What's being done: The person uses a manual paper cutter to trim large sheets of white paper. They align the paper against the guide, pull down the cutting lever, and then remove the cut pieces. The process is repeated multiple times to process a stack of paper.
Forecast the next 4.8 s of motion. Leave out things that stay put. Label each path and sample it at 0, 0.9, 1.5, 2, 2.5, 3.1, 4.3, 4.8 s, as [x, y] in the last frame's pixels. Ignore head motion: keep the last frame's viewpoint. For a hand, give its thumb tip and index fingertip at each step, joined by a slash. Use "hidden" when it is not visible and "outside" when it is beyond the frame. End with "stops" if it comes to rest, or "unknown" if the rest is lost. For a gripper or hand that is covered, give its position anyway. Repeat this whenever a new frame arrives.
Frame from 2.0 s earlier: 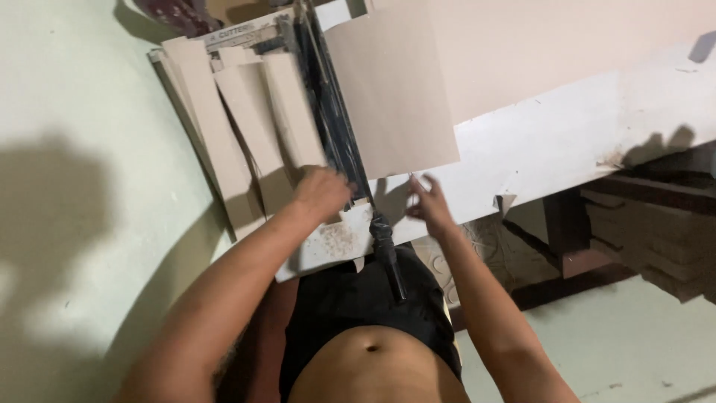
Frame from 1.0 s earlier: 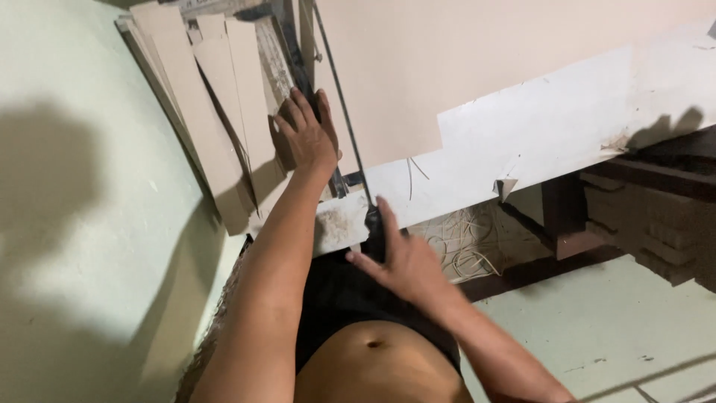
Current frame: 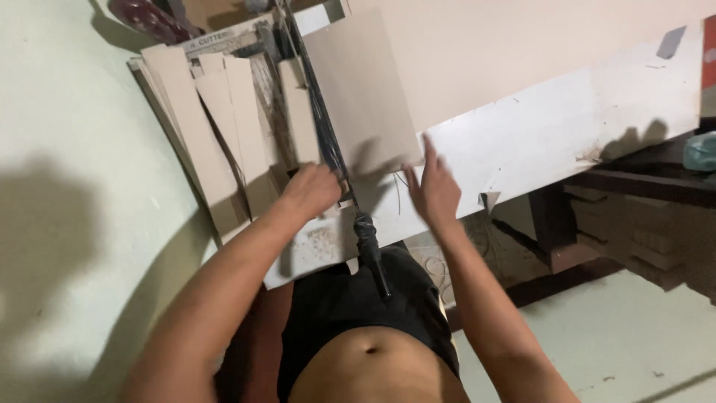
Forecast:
black paper cutter lever: [346, 174] [346, 174] [338, 153] [346, 171] stops
off-white paper sheet: [361, 95] [347, 108] [349, 100] [350, 105] [338, 108] [335, 104] [342, 101] [347, 106]
single paper strip: [300, 118] [243, 120] [243, 120] [243, 120] hidden hidden hidden hidden
single paper strip: hidden hidden [312, 110] [287, 128] [243, 113] [243, 113] hidden hidden
left hand: [324, 191]/[322, 197] [329, 172]/[309, 115] [328, 171]/[310, 111] [323, 196]/[319, 200] [309, 162]/[309, 135] [324, 164]/[305, 115] [259, 199]/[270, 196] [280, 191]/[293, 180]
right hand: [400, 169]/[420, 138] [399, 158]/[399, 139] [360, 238]/[368, 201] [385, 161]/[401, 138] [386, 168]/[384, 142] [353, 226]/[376, 184] [366, 169]/[385, 152] [359, 177]/[385, 150]

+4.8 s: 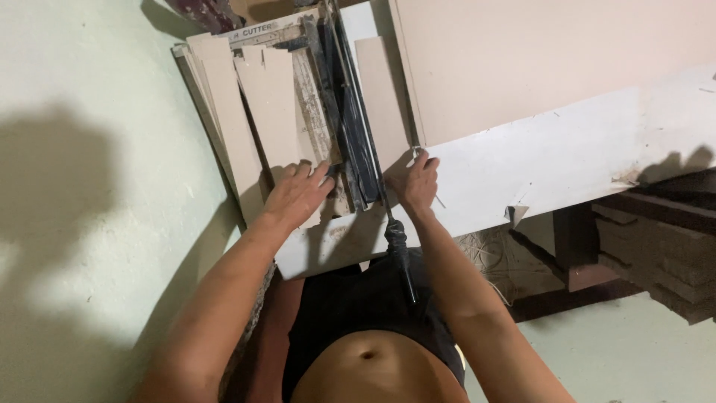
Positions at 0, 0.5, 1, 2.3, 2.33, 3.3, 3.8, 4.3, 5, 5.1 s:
black paper cutter lever: [378, 177] [378, 177] [378, 177] [378, 177] [378, 177] [378, 177] [373, 159] [384, 179] [380, 199] [381, 203]
off-white paper sheet: [383, 110] [389, 131] [361, 112] [369, 102] [366, 103] [350, 105] [353, 109] [355, 113] [326, 151] [319, 161]
single paper strip: hidden hidden hidden [283, 137] [279, 138] [281, 117] [281, 117] [281, 117] hidden hidden
left hand: [312, 192]/[325, 182] [333, 188]/[338, 177] [363, 171]/[346, 124] [334, 208]/[336, 209] [324, 205]/[327, 207] [362, 167]/[349, 123] [356, 167]/[343, 113] [362, 168]/[354, 116] [332, 217]/[338, 214] [327, 222]/[331, 220]
right hand: [388, 182]/[417, 157] [410, 189]/[410, 176] [387, 166]/[388, 149] [384, 171]/[398, 157] [382, 172]/[399, 155] [379, 166]/[373, 163] [374, 261]/[396, 212] [383, 267]/[408, 213] [392, 283]/[396, 229] [391, 285]/[396, 231]

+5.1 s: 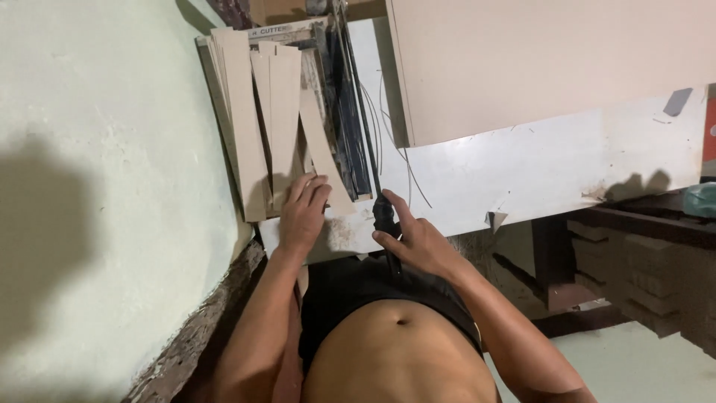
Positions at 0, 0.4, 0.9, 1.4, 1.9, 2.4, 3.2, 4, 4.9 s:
off-white paper sheet: [319, 148] [265, 124] [268, 103] [274, 118] [274, 118] [274, 118] [274, 118] [268, 94] hidden
stack of paper strips: [260, 123] [260, 123] [260, 123] [260, 123] [260, 123] [260, 123] [260, 123] [273, 123] [291, 134]
thin paper trimmings: [392, 143] [392, 143] [392, 143] [382, 125] [419, 211] [559, 318] hidden hidden hidden
left hand: [323, 190]/[327, 188] [249, 117]/[242, 102] [295, 145]/[272, 112] [315, 285]/[296, 265] [308, 279]/[295, 262] [303, 301]/[293, 288] [330, 286]/[312, 274] [301, 138]/[259, 121] [312, 148]/[276, 137]
right hand: [377, 239]/[384, 196] [394, 243]/[405, 202] [413, 183]/[426, 176] [400, 164]/[400, 153] [448, 248]/[455, 249] [542, 345]/[553, 347] [479, 200]/[472, 175] [311, 156]/[311, 138] [260, 128]/[305, 129]

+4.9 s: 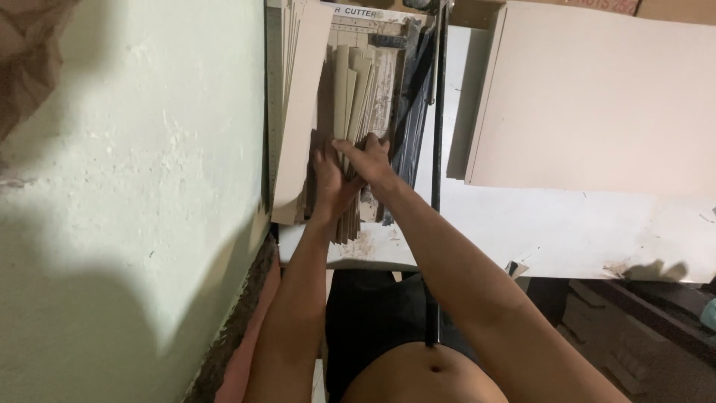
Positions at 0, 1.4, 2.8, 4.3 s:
stack of paper strips: [341, 129] [343, 121] [333, 179] [316, 131]
left hand: [374, 169]/[332, 139] [346, 150]/[335, 121] [337, 209]/[305, 192] [349, 172]/[295, 144]
right hand: [329, 140]/[368, 140] [368, 127]/[373, 125] [338, 190]/[341, 206] [295, 151]/[282, 105]

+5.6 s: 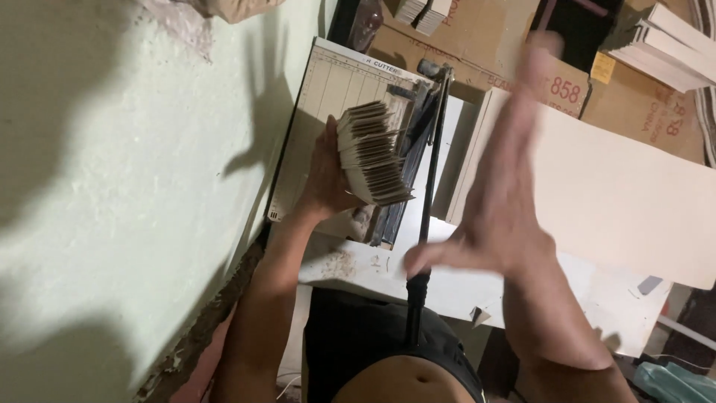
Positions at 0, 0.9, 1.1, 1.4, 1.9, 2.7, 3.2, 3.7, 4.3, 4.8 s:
stack of paper strips: [367, 157] [374, 142] [355, 140] [331, 164] [326, 168] [376, 125] [351, 172] [335, 158] [359, 177] [562, 183]
left hand: [382, 203]/[328, 126] [384, 183]/[347, 124] [360, 189]/[312, 153] [348, 196]/[313, 155] [339, 195]/[326, 162] [370, 195]/[323, 136] [369, 196]/[331, 138] [344, 193]/[300, 162] [378, 207]/[324, 171] [641, 265]/[540, 174]
right hand: [399, 264]/[498, 92] [360, 168]/[355, 97] [379, 124]/[374, 68] [360, 164]/[357, 108] [363, 171]/[329, 132] [367, 188]/[360, 126] [354, 176]/[342, 125] [447, 215]/[499, 137] [469, 300]/[498, 262] [502, 250]/[508, 201]

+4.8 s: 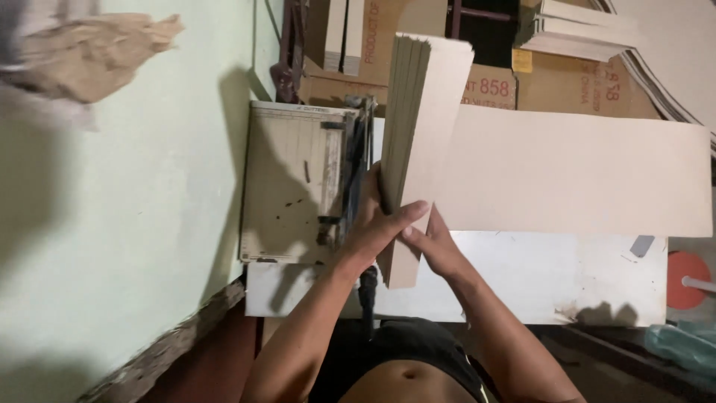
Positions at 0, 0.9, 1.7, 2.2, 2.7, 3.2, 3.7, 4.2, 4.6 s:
stack of paper strips: [416, 157] [395, 33] [374, 41] [375, 45] [375, 47] [375, 50] [367, 44] [366, 50] [366, 50]
left hand: [441, 197]/[390, 154] [321, 141]/[299, 124] [320, 145]/[300, 125] [320, 145]/[300, 127] [322, 145]/[301, 127] [325, 146]/[301, 129] [324, 145]/[301, 128] [324, 142]/[300, 126] [322, 137]/[300, 123]
right hand: [398, 226]/[411, 188] [391, 25]/[384, 29] [376, 7]/[373, 13] [383, 26]/[382, 32] unknown

